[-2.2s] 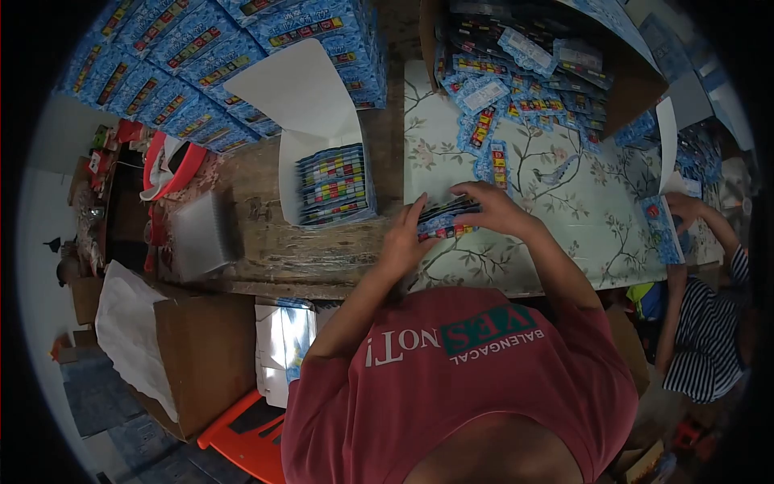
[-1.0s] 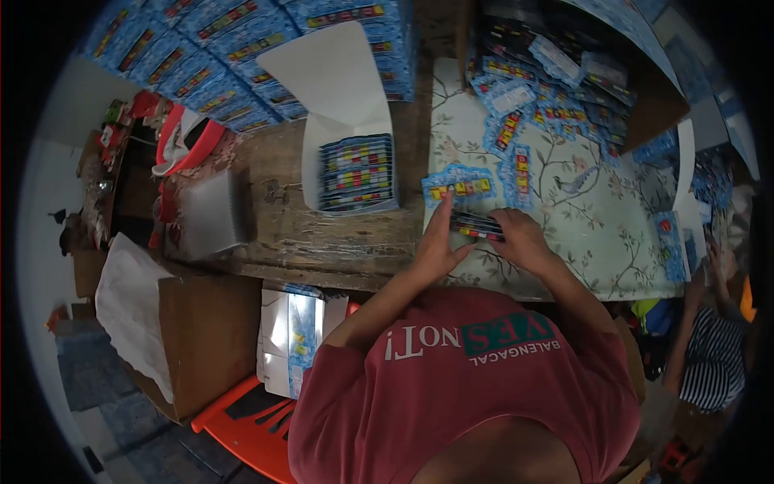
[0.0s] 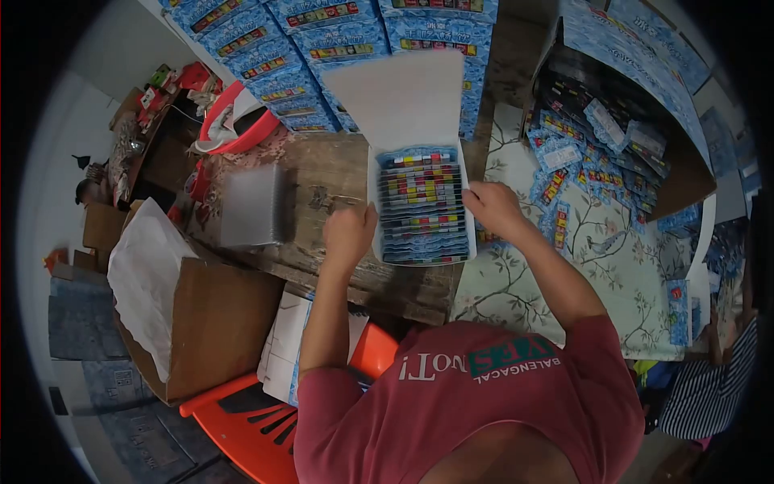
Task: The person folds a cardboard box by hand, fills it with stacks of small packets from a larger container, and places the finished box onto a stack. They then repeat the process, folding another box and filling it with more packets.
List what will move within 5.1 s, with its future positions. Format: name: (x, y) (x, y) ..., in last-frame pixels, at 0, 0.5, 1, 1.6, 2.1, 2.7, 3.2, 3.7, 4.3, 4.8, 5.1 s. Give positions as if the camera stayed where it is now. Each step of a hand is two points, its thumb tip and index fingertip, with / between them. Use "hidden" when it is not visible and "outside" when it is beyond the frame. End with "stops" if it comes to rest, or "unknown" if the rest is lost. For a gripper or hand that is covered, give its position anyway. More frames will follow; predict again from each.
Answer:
blue printed display box: (421, 194) (417, 210) (419, 212) (418, 215) (418, 215) (418, 215) (419, 216) (424, 218) (418, 216) (419, 228) (419, 225)
blue packet: (487, 236) (487, 236) (495, 242) (513, 261) (503, 224) hidden hidden hidden hidden hidden hidden
left hand: (371, 207)/(363, 217) (371, 226)/(362, 234) (442, 222)/(416, 179) (454, 267)/(437, 219) (438, 310)/(433, 279) (383, 242)/(370, 222) (401, 211)/(391, 195) (452, 161)/(454, 169) (386, 209)/(386, 197) (373, 200)/(385, 191) (406, 286)/(403, 241)
right hand: (464, 193)/(473, 199) (463, 202)/(476, 208) (505, 253)/(511, 222) (526, 253)/(526, 236) (527, 218)/(526, 209) (460, 195)/(464, 180) (440, 189)/(452, 165) (454, 193)/(458, 178) (441, 172)/(452, 159) (457, 211)/(444, 201) (441, 287)/(437, 247)

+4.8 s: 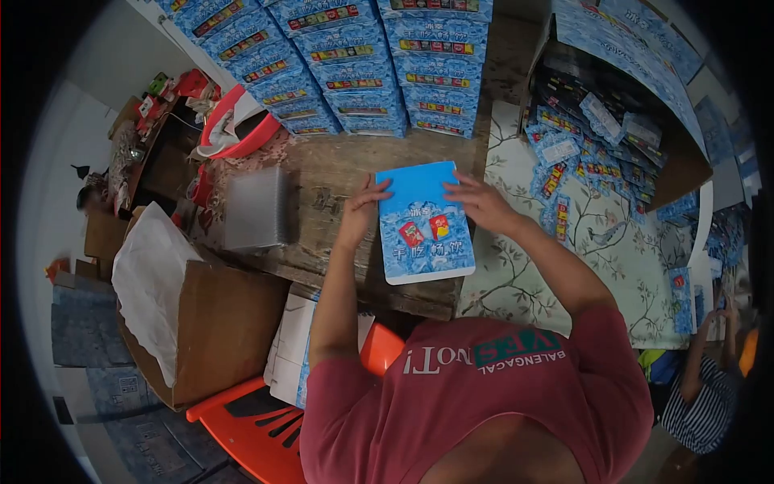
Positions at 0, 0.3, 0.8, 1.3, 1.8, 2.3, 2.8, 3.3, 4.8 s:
blue printed display box: (423, 224) (423, 219) (423, 218) (442, 200) outside outside outside stops
blue printed display box: hidden hidden hidden hidden hidden (313, 359) (312, 361) (229, 372) (416, 238)
left hand: (377, 198)/(388, 189) (412, 281)/(408, 236) (410, 284)/(415, 247) (433, 269)/(389, 207) outside (309, 365)/(287, 376) (299, 393)/(286, 411) (175, 402)/(173, 397) (414, 249)/(409, 230)
right hand: (460, 206)/(446, 197) (447, 281)/(441, 242) (447, 279)/(439, 255) (493, 232)/(488, 196) outside (456, 208)/(453, 199) (432, 242)/(424, 228) (441, 243)/(435, 229) (471, 242)/(472, 236)

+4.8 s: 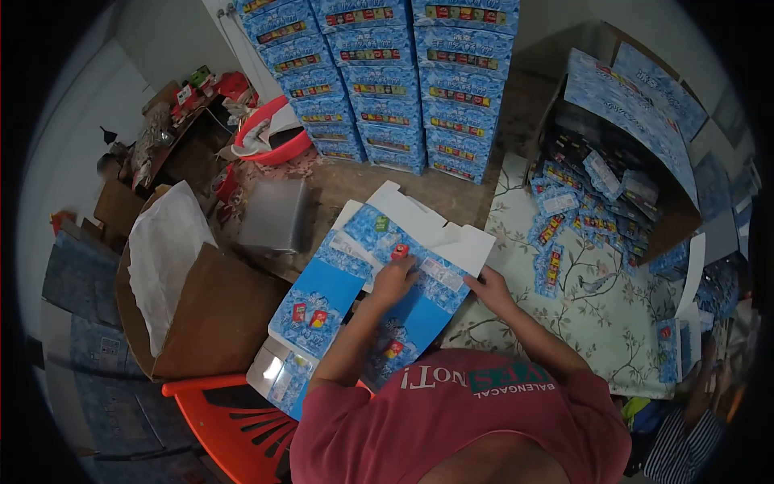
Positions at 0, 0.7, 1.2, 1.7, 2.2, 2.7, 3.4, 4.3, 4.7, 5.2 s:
blue printed display box: (417, 266) (423, 231) (425, 223) (416, 240) (417, 240) (394, 258) (435, 220) stops
clear ribbed plastic sheet: hidden hidden hidden hidden hidden hidden (280, 211) (396, 209) (436, 200) (394, 224)
left hand: (414, 274)/(413, 256) (436, 253)/(426, 255) (387, 162)/(381, 146) (405, 229)/(412, 221) (365, 211)/(358, 208) (378, 355)/(355, 356) (248, 209)/(236, 207) (376, 237)/(374, 244) (299, 214)/(279, 211) (389, 243)/(388, 213)
right hand: (467, 275)/(468, 270) (469, 266)/(465, 247) (423, 278)/(429, 250) (436, 213)/(425, 198) (426, 233)/(421, 204) (533, 194)/(511, 176) (474, 245)/(473, 231) (441, 209)/(450, 206) (480, 204)/(486, 207) (549, 215)/(550, 213)

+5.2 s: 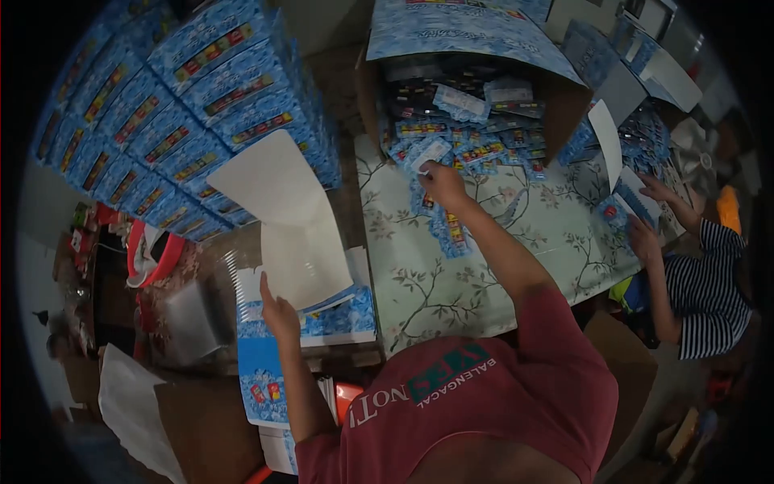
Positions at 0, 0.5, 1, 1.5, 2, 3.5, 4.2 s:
stack of blue packets: hidden hidden hidden hidden (487, 223) (422, 256) (425, 247)
left hand: (281, 301)/(264, 276) (434, 318)/(548, 297) (460, 269)/(563, 251) (453, 231)/(488, 233) (472, 237)/(478, 238) (428, 291)/(401, 242) (415, 277)/(407, 226)
right hand: (417, 180)/(419, 176) (535, 147)/(543, 146) (523, 131)/(522, 138) (543, 130)/(539, 124) (506, 234)/(504, 228) (439, 269)/(436, 259) (486, 236)/(480, 224)

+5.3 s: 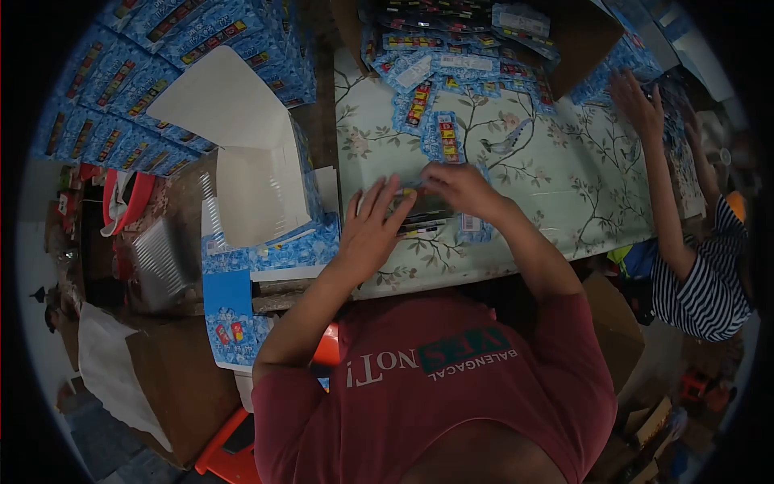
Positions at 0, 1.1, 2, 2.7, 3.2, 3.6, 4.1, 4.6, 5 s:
stack of blue packets: (423, 215) (419, 205) (419, 209) (403, 221) (413, 208) stops
blue packet: (444, 138) (444, 138) (444, 138) (444, 138) (445, 146) (414, 152) (414, 152) (421, 154) (405, 139)
blue packet: (415, 106) (415, 106) (415, 106) (415, 106) (415, 106) (397, 104) (413, 114) (396, 136) (397, 127)
blue packet: hidden (467, 62) (480, 41) (403, 183) hidden hidden hidden hidden hidden
left hand: (398, 232)/(415, 194) (402, 229)/(399, 184) (398, 230)/(398, 189) (381, 242)/(356, 193) (405, 231)/(386, 176) (406, 231)/(388, 179) (404, 232)/(386, 179) (408, 229)/(392, 171) (404, 232)/(383, 172)
right hand: (434, 173)/(434, 168) (386, 76)/(406, 53) (487, 71)/(480, 51) (430, 169)/(425, 157) (446, 138)/(469, 133) (412, 108)/(407, 92) (429, 121)/(439, 99) (390, 142)/(404, 122) (431, 123)/(429, 105)

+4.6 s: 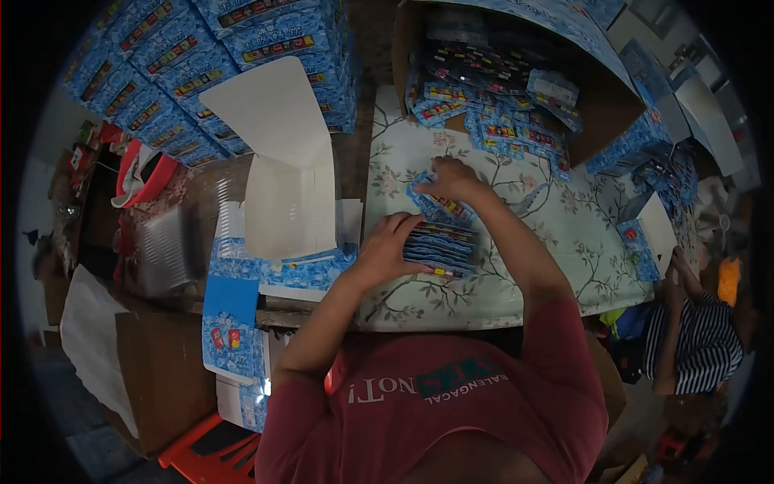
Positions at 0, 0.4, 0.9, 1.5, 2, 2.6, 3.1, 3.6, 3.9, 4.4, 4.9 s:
blue printed display box: (291, 206) (291, 206) (291, 206) (291, 206) (291, 206) (291, 206) (291, 206) (299, 205) (305, 198) (305, 201) (293, 181)
stack of blue packets: (440, 248) (436, 250) (441, 246) (435, 254) (428, 257) (430, 263) (434, 259) (258, 202) (290, 232) (312, 239) (299, 209)
blue packet: (445, 203) (437, 188) hidden hidden hidden hidden hidden hidden hidden hidden hidden
left hand: (425, 272)/(420, 215) (421, 274)/(413, 215) (429, 268)/(416, 197) (424, 278)/(403, 203) (410, 286)/(398, 209) (419, 293)/(414, 216) (421, 289)/(422, 210) (255, 240)/(251, 229) (259, 241)/(264, 231) (255, 232)/(263, 222) (249, 225)/(232, 212)
right hand: (420, 187)/(434, 170) (463, 177)/(463, 160) (468, 256)/(470, 227) (471, 244)/(465, 227) (448, 248)/(454, 227) (442, 304)/(457, 243) (452, 296)/(458, 234) (295, 222)/(282, 159) (319, 249)/(305, 199) (269, 231)/(289, 212) (496, 96)/(498, 72)

